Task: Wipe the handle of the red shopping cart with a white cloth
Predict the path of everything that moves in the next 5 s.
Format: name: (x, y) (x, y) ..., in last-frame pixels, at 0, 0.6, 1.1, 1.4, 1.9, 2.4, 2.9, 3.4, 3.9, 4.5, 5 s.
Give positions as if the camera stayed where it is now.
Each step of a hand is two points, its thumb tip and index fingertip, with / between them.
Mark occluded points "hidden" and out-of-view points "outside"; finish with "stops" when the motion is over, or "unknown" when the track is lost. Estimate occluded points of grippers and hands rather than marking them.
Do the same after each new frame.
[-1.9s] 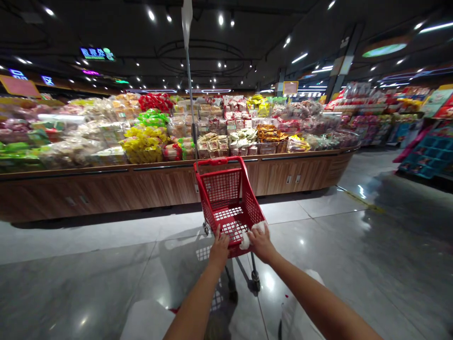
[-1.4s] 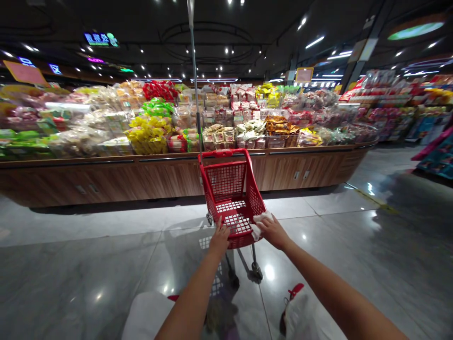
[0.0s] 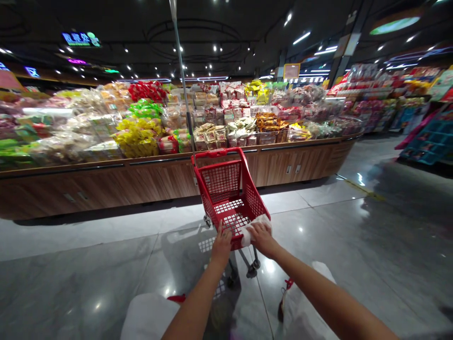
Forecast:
red shopping cart: (229, 196) (238, 200) (240, 200) (235, 202) (219, 210) (211, 214) (210, 212) (211, 211) (212, 211) (221, 210) (220, 209)
white cloth: (253, 230) (261, 241) (255, 242) (259, 238) (266, 222) (233, 223) (242, 216) (234, 220) (256, 221) (221, 219) (245, 220)
left hand: (228, 241)/(234, 236) (220, 231)/(227, 216) (225, 219)/(228, 211) (231, 222)/(231, 215) (212, 219)/(201, 218) (208, 225)/(198, 224) (209, 223)/(198, 222) (211, 224)/(201, 221) (201, 227)/(199, 221) (207, 216)/(207, 218) (208, 220)/(208, 218)
right hand: (251, 239)/(245, 230) (261, 249)/(255, 240) (244, 247)/(242, 235) (257, 244)/(251, 228) (262, 225)/(259, 220) (226, 232)/(224, 218) (242, 206)/(243, 207) (237, 223)/(228, 214) (258, 224)/(252, 217) (222, 220)/(219, 217) (245, 223)/(242, 217)

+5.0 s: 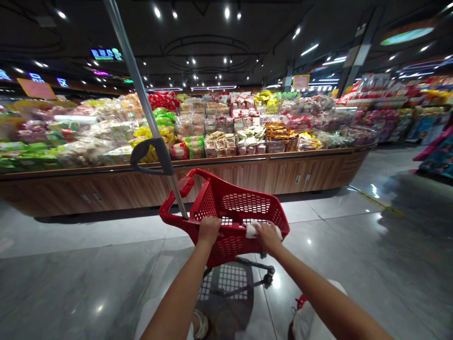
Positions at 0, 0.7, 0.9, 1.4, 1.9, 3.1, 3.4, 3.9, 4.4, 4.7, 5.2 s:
red shopping cart: (231, 217) (232, 218) (235, 218) (233, 221) (238, 220) (239, 217) (243, 218) stops
white cloth: (256, 230) (270, 234) (235, 231) (281, 238) (237, 232) (283, 235) (242, 225) (287, 231) (253, 229) (288, 232) (240, 227)
left hand: (220, 229)/(219, 226) (222, 234)/(219, 229) (222, 228)/(221, 228) (223, 237)/(220, 231) (225, 229)/(224, 229) (231, 233)/(228, 227) (232, 224)/(232, 225) (235, 230)/(232, 227) (234, 227)/(233, 226) (231, 232)/(229, 227) (231, 224)/(231, 226)
right hand: (256, 234)/(252, 227) (276, 239)/(269, 230) (239, 233)/(234, 226) (285, 241)/(277, 231) (241, 234)/(237, 228) (289, 239)/(282, 230) (242, 229)/(238, 223) (291, 235)/(284, 227) (258, 233)/(252, 225) (292, 238)/(285, 229) (242, 230)/(237, 224)

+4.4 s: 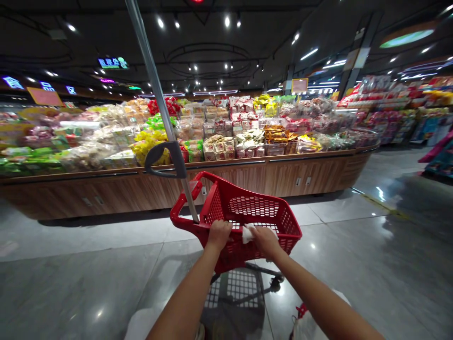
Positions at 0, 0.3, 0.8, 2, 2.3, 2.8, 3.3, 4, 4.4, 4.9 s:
red shopping cart: (241, 221) (237, 221) (240, 222) (246, 223) (251, 223) (253, 222) (256, 222) (258, 223) (260, 226) (251, 213)
white cloth: (250, 233) (286, 237) (236, 231) (268, 235) (247, 231) (260, 232) (232, 223) (233, 223) (241, 230) (258, 219)
left hand: (230, 231)/(229, 230) (227, 236)/(225, 231) (227, 228)/(227, 230) (218, 233)/(222, 226) (215, 229)/(211, 206) (216, 229)/(210, 206) (221, 225)/(218, 206) (225, 223)/(224, 203) (227, 227)/(227, 208) (224, 210)/(225, 197)
right hand: (255, 237)/(249, 229) (290, 243)/(282, 233) (238, 234)/(234, 228) (271, 239)/(265, 231) (250, 237)/(242, 224) (260, 236)/(255, 226) (228, 227)/(224, 217) (237, 228)/(231, 217) (238, 237)/(233, 223) (257, 229)/(252, 217)

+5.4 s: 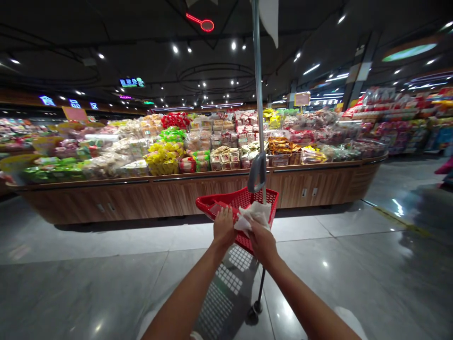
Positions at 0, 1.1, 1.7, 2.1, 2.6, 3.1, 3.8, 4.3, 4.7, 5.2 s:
white cloth: (253, 217) (240, 217) (250, 218) (260, 221) (244, 215) (245, 210) (240, 210) (249, 210) (246, 211) (240, 207)
left hand: (235, 217)/(232, 208) (224, 210)/(224, 211) (225, 217)/(224, 221) (222, 218)/(221, 222) (224, 215)/(223, 219) (230, 215)/(230, 218) (229, 215)/(228, 218) (230, 212)/(228, 216) (228, 212)/(227, 216) (233, 213)/(232, 217)
right hand: (251, 230)/(243, 216) (234, 221)/(234, 205) (245, 216)/(241, 208) (256, 216)/(251, 208) (241, 216)/(235, 210) (238, 217)/(233, 209) (234, 217)/(228, 211) (248, 208)/(246, 205) (244, 209)/(242, 206) (236, 214)/(232, 211)

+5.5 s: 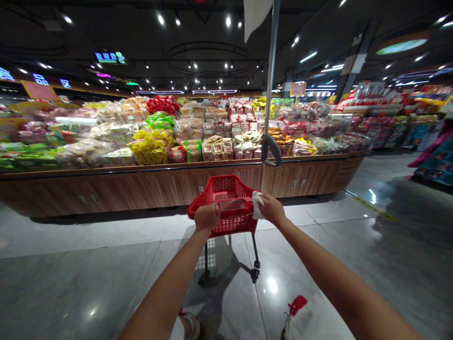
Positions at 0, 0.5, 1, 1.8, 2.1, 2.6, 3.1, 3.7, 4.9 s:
red shopping cart: (229, 204) (231, 203) (231, 204) (234, 206) (235, 208) (238, 211) (236, 220) (241, 221) (248, 226)
white cloth: (258, 205) (246, 201) (231, 201) (247, 204) (255, 202) (253, 218) (261, 230) hidden (280, 233)
left hand: (216, 206)/(215, 208) (223, 204)/(220, 207) (223, 207)/(221, 210) (236, 212)/(232, 208) (217, 215)/(222, 210) (236, 227)/(238, 217) (228, 230)/(231, 219) (229, 239)/(232, 226) (226, 242)/(226, 243)
right hand: (260, 202)/(256, 199) (246, 205)/(241, 199) (226, 204)/(223, 200) (247, 205)/(242, 201) (254, 206)/(247, 201) (256, 213)/(251, 210) (258, 230)/(252, 222) unknown

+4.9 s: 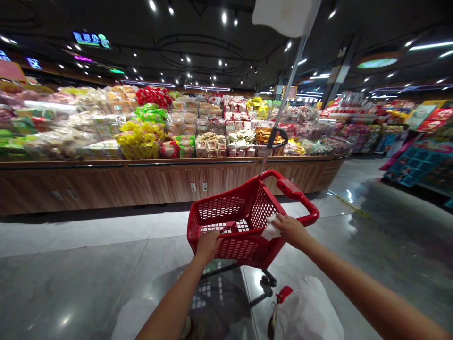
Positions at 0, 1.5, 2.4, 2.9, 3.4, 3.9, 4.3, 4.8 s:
red shopping cart: (242, 221) (244, 240) (245, 242) (245, 243) (244, 248) (246, 248) (246, 244) (244, 244)
white cloth: (273, 228) (247, 251) (269, 251) (233, 263) (281, 244) (247, 260) (271, 251) (277, 247)
left hand: (220, 238)/(219, 238) (227, 264)/(223, 259) (223, 267)/(223, 262) (220, 266)/(222, 261) (221, 268)/(220, 262) (218, 268)/(219, 263) (226, 266)/(225, 259) (219, 267)/(221, 263)
right hand: (281, 228)/(272, 224) (250, 247)/(242, 239) (269, 251)/(267, 247) (235, 262)/(231, 257) (285, 250)/(277, 240) (251, 262)/(242, 255) (273, 251)/(265, 245) (282, 250)/(272, 244)

